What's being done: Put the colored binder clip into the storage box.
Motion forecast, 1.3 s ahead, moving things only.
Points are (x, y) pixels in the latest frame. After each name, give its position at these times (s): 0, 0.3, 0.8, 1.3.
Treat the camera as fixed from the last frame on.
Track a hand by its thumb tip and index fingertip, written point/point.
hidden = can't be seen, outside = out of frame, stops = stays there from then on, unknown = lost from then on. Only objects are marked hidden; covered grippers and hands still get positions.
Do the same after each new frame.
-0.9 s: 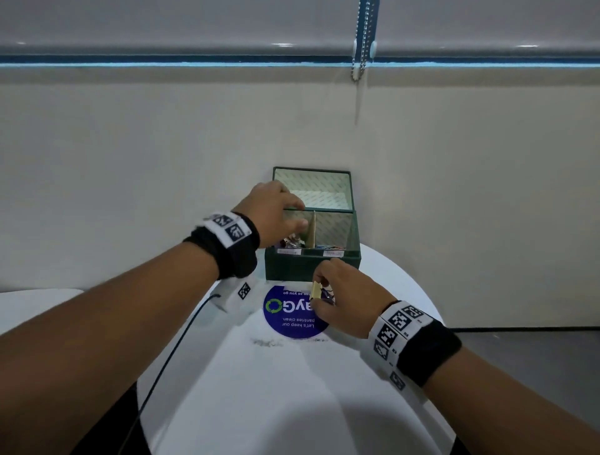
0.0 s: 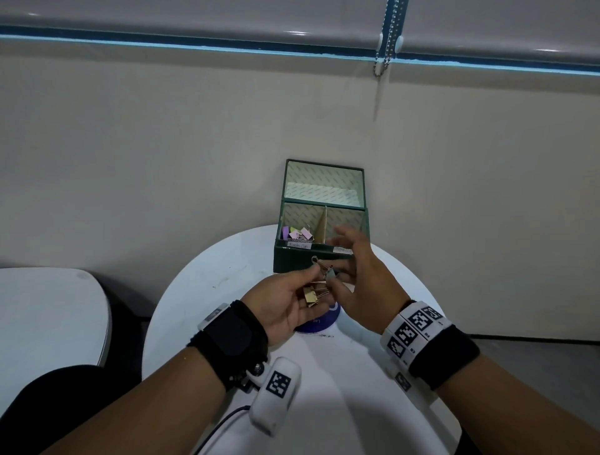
yellow binder clip: (310, 296) (304, 298) (297, 285) hidden
pale teal binder clip: (330, 274) (324, 278) (317, 268) (306, 208)
left hand: (319, 266)/(333, 273) (315, 274)/(321, 275) (313, 250)/(322, 267) (304, 204)/(303, 205)
right hand: (326, 280)/(333, 230) (321, 286)/(324, 255) (324, 272)/(324, 270) (338, 269)/(341, 251)

